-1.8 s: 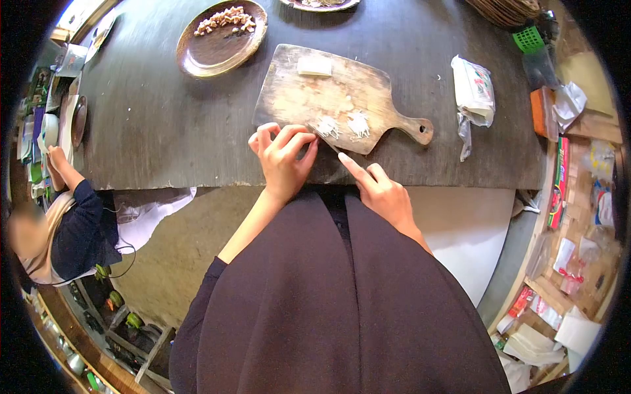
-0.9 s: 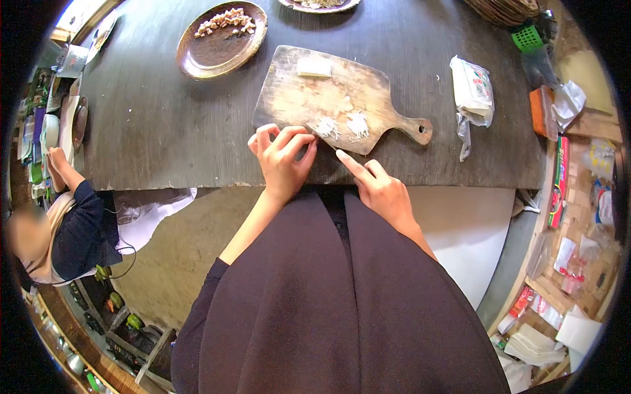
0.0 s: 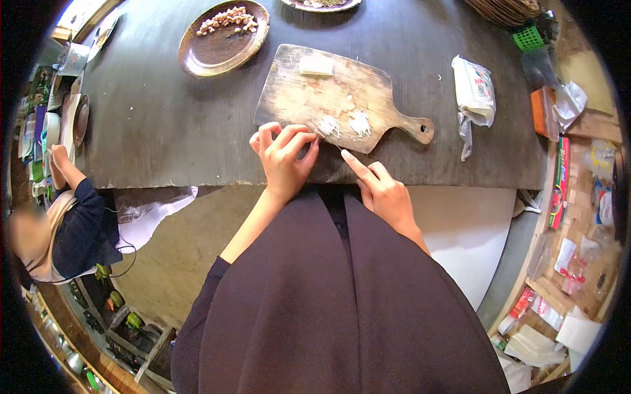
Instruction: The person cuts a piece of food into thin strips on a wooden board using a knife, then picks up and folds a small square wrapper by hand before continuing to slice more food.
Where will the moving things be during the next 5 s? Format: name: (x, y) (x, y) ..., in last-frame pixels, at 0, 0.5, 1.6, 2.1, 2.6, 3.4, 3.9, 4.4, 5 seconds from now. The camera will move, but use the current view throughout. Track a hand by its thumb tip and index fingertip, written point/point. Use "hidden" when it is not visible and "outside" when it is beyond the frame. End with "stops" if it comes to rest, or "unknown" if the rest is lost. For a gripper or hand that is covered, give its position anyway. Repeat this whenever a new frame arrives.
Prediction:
kitchen knife: (342, 151) (342, 153) (339, 150) (343, 145) (372, 130) (375, 95) (373, 87) (380, 94) (380, 94)
small pale square wrapper: (317, 65) (317, 65) (317, 65) (317, 65) (317, 65) (322, 63) (317, 71) (330, 107) (302, 132)
bunch of thin white food strips: (328, 125) (328, 125) (328, 125) (332, 124) (368, 115) stops
left hand: (314, 143)/(312, 139) (315, 143)/(312, 139) (314, 143)/(313, 138) (309, 136)/(310, 129) (308, 121)/(308, 116) (314, 74)/(314, 57) (307, 72)/(307, 63) (322, 115)/(320, 109) (284, 145)/(288, 133)
right hand: (357, 179)/(343, 152) (359, 182)/(344, 154) (358, 181)/(344, 150) (362, 180)/(353, 146) (383, 168)/(381, 133) (390, 119)/(387, 84) (376, 107)/(379, 74) (340, 111)/(340, 108) (308, 140)/(308, 134)

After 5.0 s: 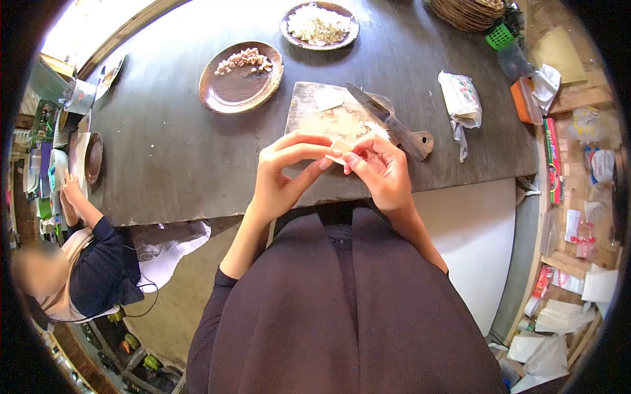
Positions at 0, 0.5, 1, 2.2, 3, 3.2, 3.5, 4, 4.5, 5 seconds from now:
small pale square wrapper: (338, 152) (307, 166) (290, 163) (281, 145) (291, 131) (295, 133) (301, 135) (324, 140) stops
left hand: (327, 163)/(332, 152) (296, 171)/(291, 161) (276, 163)/(270, 151) (273, 157)/(267, 138) (292, 146)/(285, 124) (294, 145)/(287, 125) (295, 143)/(289, 125) (320, 152)/(315, 130) (308, 156)/(310, 144) (326, 162)/(330, 146)
right hand: (345, 157)/(344, 153) (315, 171)/(315, 166) (297, 169)/(298, 162) (284, 145)/(293, 142) (293, 133)/(295, 128) (300, 134)/(301, 129) (307, 137)/(309, 131) (330, 144)/(331, 137) (329, 140)/(335, 140) (382, 123)/(387, 103)

